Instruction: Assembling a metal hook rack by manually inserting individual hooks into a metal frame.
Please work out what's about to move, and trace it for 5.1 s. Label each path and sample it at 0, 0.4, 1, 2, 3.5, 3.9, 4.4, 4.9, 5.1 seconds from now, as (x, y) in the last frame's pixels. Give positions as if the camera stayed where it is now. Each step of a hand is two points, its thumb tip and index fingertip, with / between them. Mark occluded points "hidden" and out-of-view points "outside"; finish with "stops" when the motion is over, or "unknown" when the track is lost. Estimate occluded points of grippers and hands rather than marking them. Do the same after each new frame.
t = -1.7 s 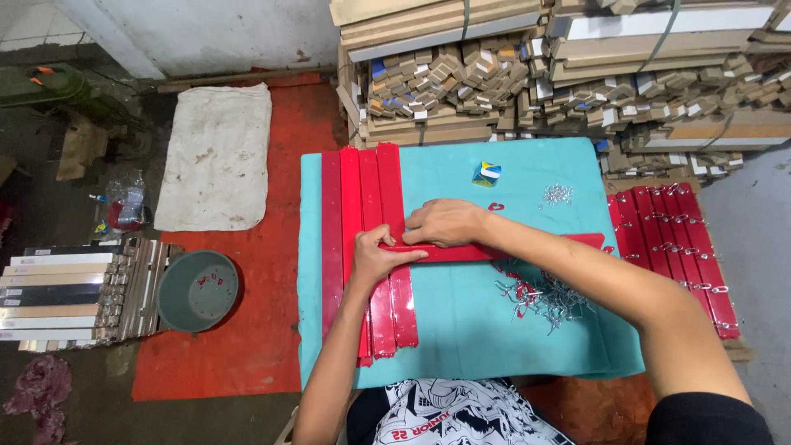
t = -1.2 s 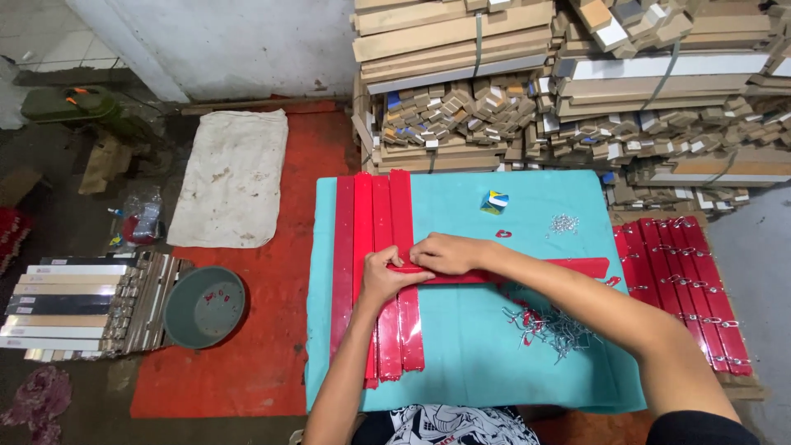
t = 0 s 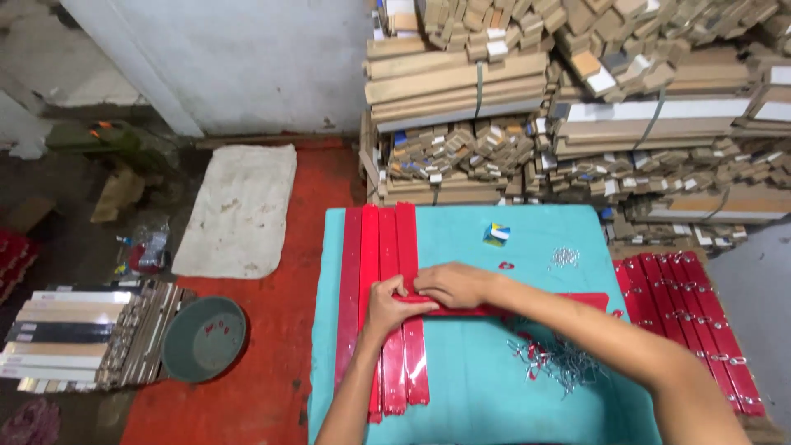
long glossy red rack bar: (497, 308) (501, 309) (504, 299) (530, 303) (525, 307) (517, 300) stops
left hand: (435, 310)/(401, 301) (439, 307)/(402, 301) (437, 303)/(398, 300) (455, 306)/(417, 305) (454, 307)/(421, 299) (445, 302)/(411, 292) stops
right hand: (421, 292)/(416, 299) (426, 295)/(437, 298) (424, 292)/(436, 294) (445, 296)/(461, 299) (442, 288)/(450, 296) (442, 278)/(439, 281) (429, 283)/(435, 292) (437, 278)/(435, 282) (437, 283)/(437, 287)

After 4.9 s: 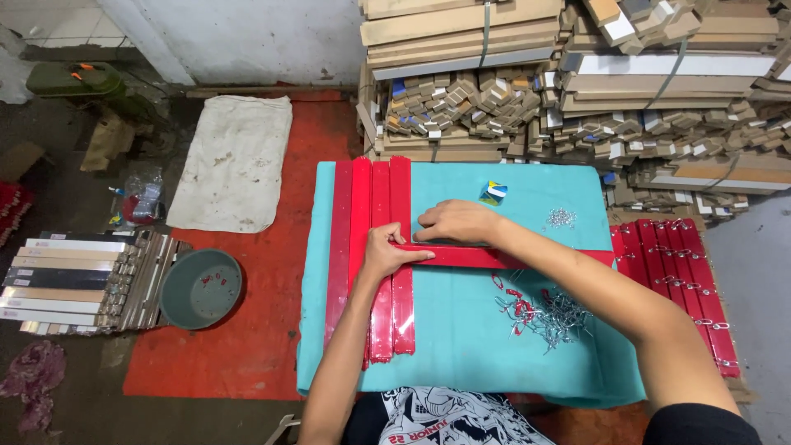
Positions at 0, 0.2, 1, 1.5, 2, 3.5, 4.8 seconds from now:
long glossy red rack bar: (499, 258) (502, 261) (507, 248) (494, 229) (496, 233) stops
silver wire hook: hidden hidden hidden (543, 262) (533, 262) (445, 228) (434, 230)
right hand: (428, 234)/(425, 238) (427, 239)/(427, 243) (434, 237)/(436, 238) (552, 264)/(550, 262) (539, 269)/(533, 263) (466, 226)/(459, 226) (446, 232)/(448, 231)

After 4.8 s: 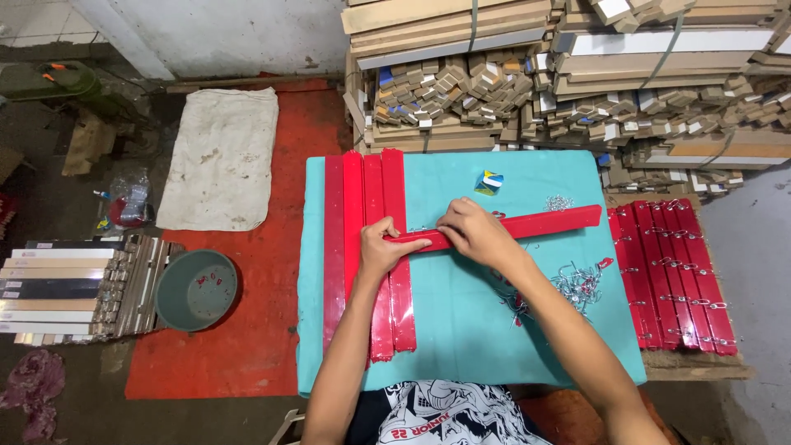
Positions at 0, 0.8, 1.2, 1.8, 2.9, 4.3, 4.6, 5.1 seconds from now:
long glossy red rack bar: (497, 230) (495, 239) (494, 232) (501, 224) (512, 213) (510, 225) stops
silver wire hook: (428, 227) (407, 225) (420, 218) (416, 232) (445, 213) (408, 219) (424, 213) (441, 219)
left hand: (427, 247)/(394, 242) (426, 247)/(396, 242) (426, 243)/(391, 242) (421, 238)/(382, 243) (423, 234)/(413, 212) (418, 231)/(407, 225) stops
right hand: (440, 229)/(442, 228) (388, 215)/(386, 195) (425, 208)/(419, 211) (427, 241)/(422, 241) (449, 224)/(446, 219) (403, 225)/(405, 224) (404, 207)/(400, 203) (467, 227)/(456, 224)

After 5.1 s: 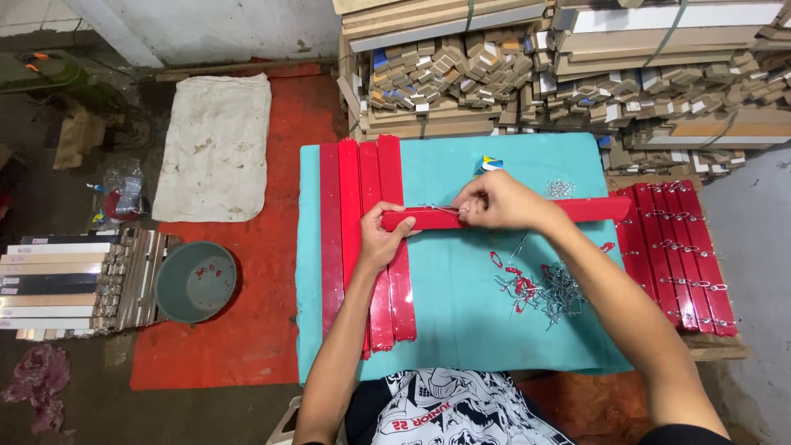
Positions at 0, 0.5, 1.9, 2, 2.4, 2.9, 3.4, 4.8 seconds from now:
silver wire hook: (440, 208) (405, 192) (417, 202) (424, 200) (431, 208) (428, 203) (424, 199) (410, 195)
right hand: (467, 216)/(456, 213) (394, 198)/(382, 199) (396, 189)/(394, 175) (414, 185)/(411, 181) (451, 212)/(445, 212) (378, 213)/(367, 199) (415, 184)/(410, 182) (395, 213)/(386, 205)

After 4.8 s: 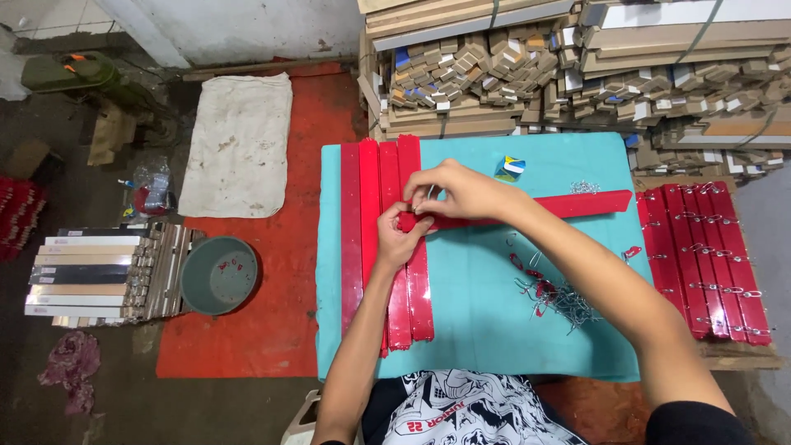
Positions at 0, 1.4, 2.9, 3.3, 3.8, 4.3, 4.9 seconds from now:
long glossy red rack bar: (519, 211) (542, 223) (510, 275) (509, 279) (500, 281) (503, 276) (504, 286)
silver wire hook: hidden hidden hidden hidden (598, 256) (593, 259) (615, 255)
left hand: (431, 218)/(420, 209) (442, 269)/(436, 235) (510, 214)/(480, 181) (510, 220)/(479, 189) (500, 221)/(464, 192) (505, 214)/(469, 184) (510, 217)/(473, 184)
right hand: (416, 212)/(408, 204) (635, 190)/(629, 193) (589, 245)/(583, 236) (578, 252)/(575, 245) (601, 264)/(602, 251) (598, 261)/(592, 258) (602, 253)/(604, 253)

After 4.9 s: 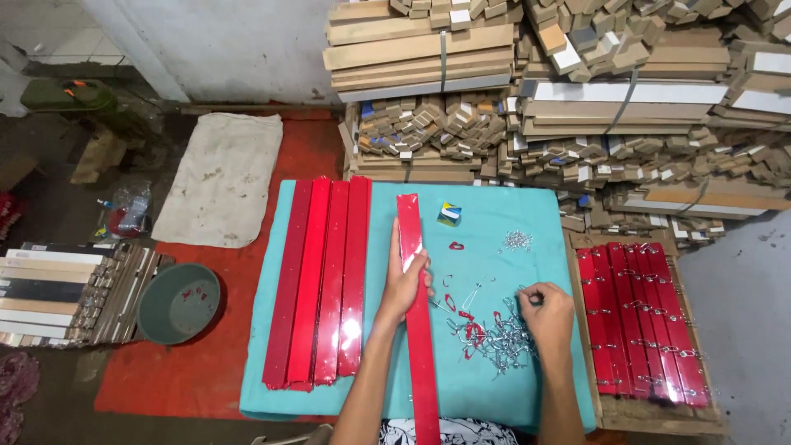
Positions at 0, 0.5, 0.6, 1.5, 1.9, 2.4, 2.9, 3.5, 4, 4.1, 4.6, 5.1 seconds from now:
silver wire hook: (534, 299) (536, 290) (538, 290) (534, 283) (535, 281) (494, 212) (449, 194) (437, 200) (440, 201) (442, 202) stops
left hand: (425, 253)/(397, 221) (429, 252)/(403, 219) (431, 252)/(404, 219) (432, 252)/(411, 219) (430, 252)/(409, 218) (444, 254)/(422, 218) stops
right hand: (523, 296)/(524, 296) (522, 292)/(534, 298) (529, 290)/(540, 292) (526, 288)/(534, 289) (524, 284)/(533, 277) (494, 209)/(498, 204) (455, 188)/(458, 181) (439, 201)/(433, 202) (441, 198)/(440, 200) (442, 201)/(442, 204) (442, 201)/(447, 205) (449, 193)/(453, 193)

